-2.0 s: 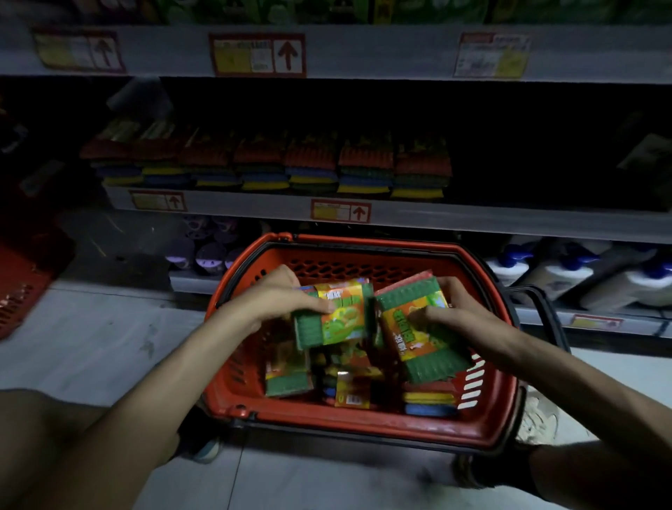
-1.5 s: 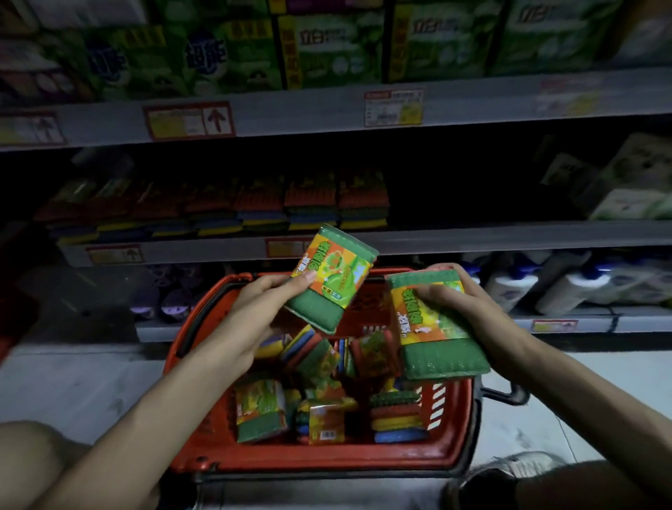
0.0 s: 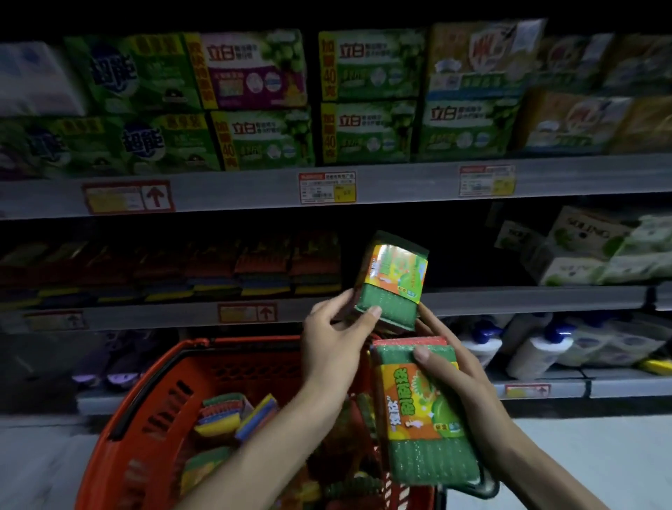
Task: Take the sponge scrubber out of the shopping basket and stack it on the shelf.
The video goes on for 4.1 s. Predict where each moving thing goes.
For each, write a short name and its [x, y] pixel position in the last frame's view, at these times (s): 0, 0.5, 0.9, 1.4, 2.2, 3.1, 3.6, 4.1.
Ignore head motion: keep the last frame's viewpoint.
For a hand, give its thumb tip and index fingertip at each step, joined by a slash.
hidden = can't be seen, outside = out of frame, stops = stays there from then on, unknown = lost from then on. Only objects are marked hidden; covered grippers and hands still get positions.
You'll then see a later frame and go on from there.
green-topped sponge scrubber pack: [391, 282] [389, 250] [375, 257] [372, 260] stops
green-topped sponge scrubber pack: [424, 410] [405, 339] [397, 339] [397, 335] [402, 350] [412, 340] [435, 347] [423, 311]
left hand: [378, 310]/[359, 286] [370, 282]/[366, 272] [342, 268]/[357, 274] [341, 266]/[355, 274] [345, 263]/[341, 265] [348, 290]/[352, 284] [430, 337]/[406, 318] [423, 302]/[394, 292]
right hand: [417, 356]/[418, 299] [404, 298]/[411, 270] [386, 301]/[389, 274] [383, 297]/[392, 277] [376, 306]/[389, 266] [392, 303]/[406, 271] [430, 307]/[427, 291] [441, 315]/[434, 286]

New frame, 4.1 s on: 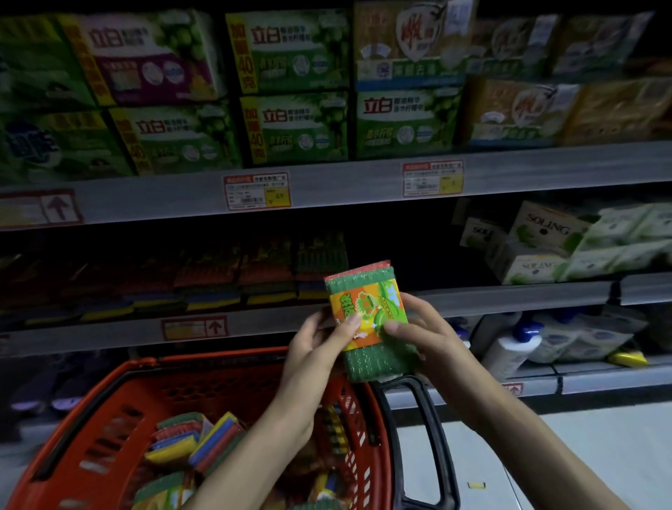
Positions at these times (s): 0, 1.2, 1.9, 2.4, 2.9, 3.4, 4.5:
green-topped sponge scrubber pack: [371, 322] [401, 327] [410, 273] [395, 253] [386, 258] [377, 260] [371, 262]
left hand: [365, 314]/[344, 301] [405, 311]/[388, 281] [407, 321]/[396, 292] [383, 303]/[364, 271] [381, 304]/[362, 276] [373, 293]/[354, 271] [319, 305]/[313, 288]
right hand: [386, 327]/[384, 294] [438, 288]/[413, 306] [440, 287]/[444, 290] [417, 282]/[420, 276] [408, 281]/[415, 275] [387, 289]/[396, 269] [392, 299]/[399, 261]

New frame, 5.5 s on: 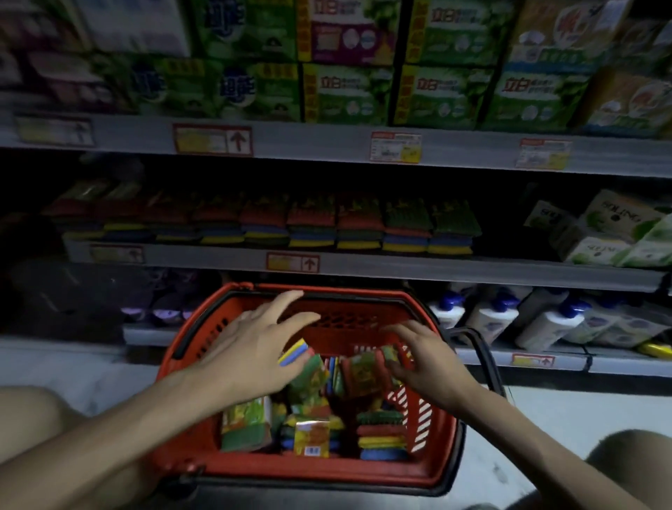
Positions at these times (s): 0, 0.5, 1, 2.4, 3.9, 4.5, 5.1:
red-topped sponge scrubber pack: [370, 371] [357, 373] [294, 349] [213, 351] [333, 325] [404, 287] [496, 236]
green-topped sponge scrubber pack: [303, 371] [303, 371] [303, 371] [294, 394] [396, 333] [492, 343] [602, 344]
left hand: [315, 346]/[320, 304] [260, 379]/[270, 342] [271, 337]/[263, 327] [222, 366]/[189, 316] [344, 310]/[335, 303] [416, 293]/[389, 270] [495, 238]/[468, 222]
right hand: [385, 358]/[381, 325] [382, 395]/[357, 343] [316, 388]/[313, 325] [305, 381]/[285, 351] [388, 306]/[397, 290] [485, 280]/[478, 295] [603, 244]/[559, 238]

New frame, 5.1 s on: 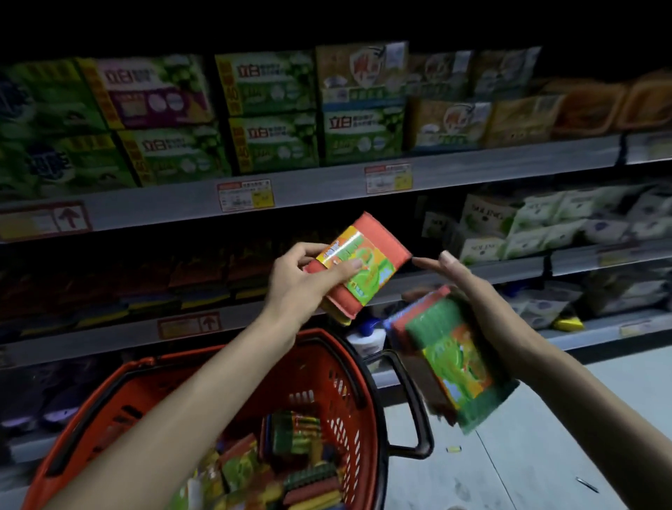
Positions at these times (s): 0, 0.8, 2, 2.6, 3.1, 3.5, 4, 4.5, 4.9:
red-topped sponge scrubber pack: [357, 265] [355, 364] [154, 420] [161, 375] [308, 314] [385, 281] [421, 256] [425, 253] [418, 240]
green-topped sponge scrubber pack: [452, 358] [306, 428] [282, 427] [294, 377] [393, 391] [431, 372] [445, 340] [443, 338] [432, 329]
left hand: [357, 267]/[336, 254] [351, 354]/[338, 332] [160, 399]/[144, 387] [157, 349]/[159, 348] [305, 287]/[286, 287] [402, 267]/[380, 233] [424, 260]/[376, 241] [417, 288]/[403, 271] [408, 273]/[403, 260]
right hand: [436, 258]/[411, 256] [409, 335]/[405, 341] [254, 427]/[293, 390] [279, 365]/[279, 330] [358, 333]/[345, 307] [412, 315]/[405, 299] [441, 290]/[443, 267] [440, 292]/[445, 264] [435, 285]/[437, 266]

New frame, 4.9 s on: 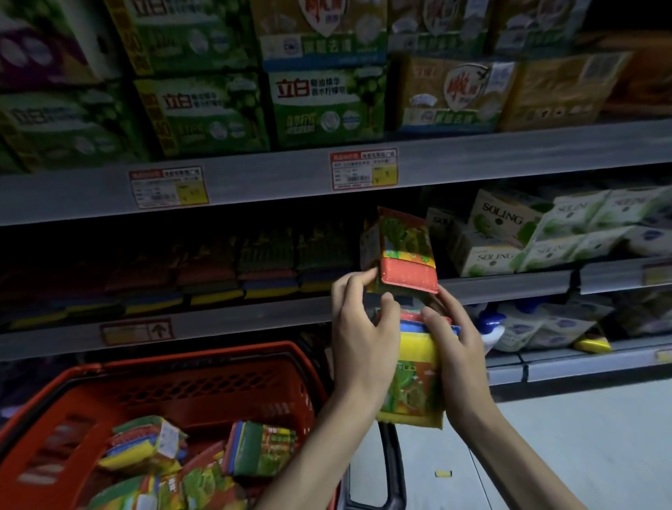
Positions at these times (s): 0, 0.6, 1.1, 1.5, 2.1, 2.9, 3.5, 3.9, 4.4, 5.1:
red-topped sponge scrubber pack: [402, 253] [389, 241] [384, 247] stops
green-topped sponge scrubber pack: [413, 370] [410, 347] [414, 342] [408, 342] [418, 342] [392, 342] [418, 314] [463, 279] [462, 252] [441, 233]
left hand: [388, 293]/[385, 275] [390, 278]/[360, 261] [383, 284]/[360, 263] [370, 289]/[355, 267] [374, 303]/[374, 289] [382, 378]/[379, 312] [392, 342]/[354, 278] [426, 318]/[418, 294] [453, 299]/[432, 254] [436, 293]/[419, 263]
right hand: [424, 310]/[428, 285] [412, 299]/[418, 266] [403, 293]/[404, 271] [405, 291]/[406, 266] [426, 288]/[426, 266] [442, 299]/[409, 313] [447, 325]/[437, 304] [476, 307]/[501, 291] [484, 289]/[491, 281] [470, 263]/[476, 254]

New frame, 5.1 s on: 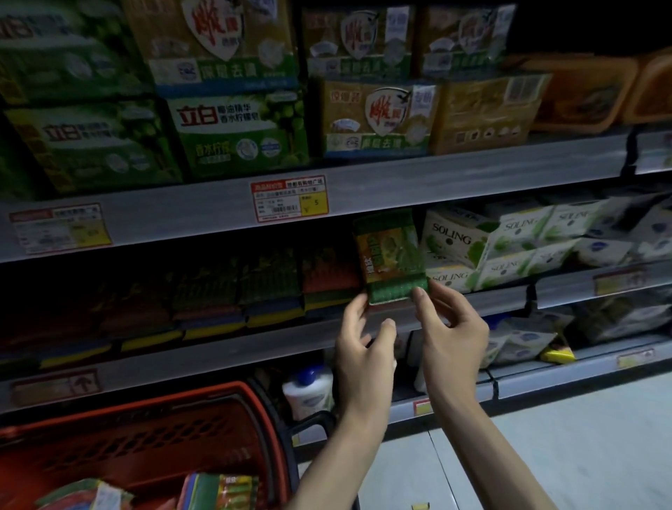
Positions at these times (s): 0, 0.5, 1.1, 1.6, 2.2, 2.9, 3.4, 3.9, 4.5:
red-topped sponge scrubber pack: [331, 277] [331, 277] [331, 277] [331, 277] [331, 277] [307, 273] stops
green-topped sponge scrubber pack: [390, 258] [386, 261] [371, 266] stops
left hand: [388, 322]/[370, 290] [396, 312]/[370, 283] [382, 309]/[359, 289] [392, 301]/[370, 283] [335, 331]/[339, 312] [308, 315]/[312, 311] [309, 311]/[313, 312] [320, 314]/[324, 319] [326, 309]/[330, 316]
right hand: [420, 288]/[426, 278] [413, 284]/[419, 272] [403, 288]/[395, 287] [392, 299]/[396, 294] [362, 299]/[359, 307] [336, 301]/[340, 313] [335, 303]/[341, 309] [368, 301]/[370, 306] [370, 300]/[376, 313]

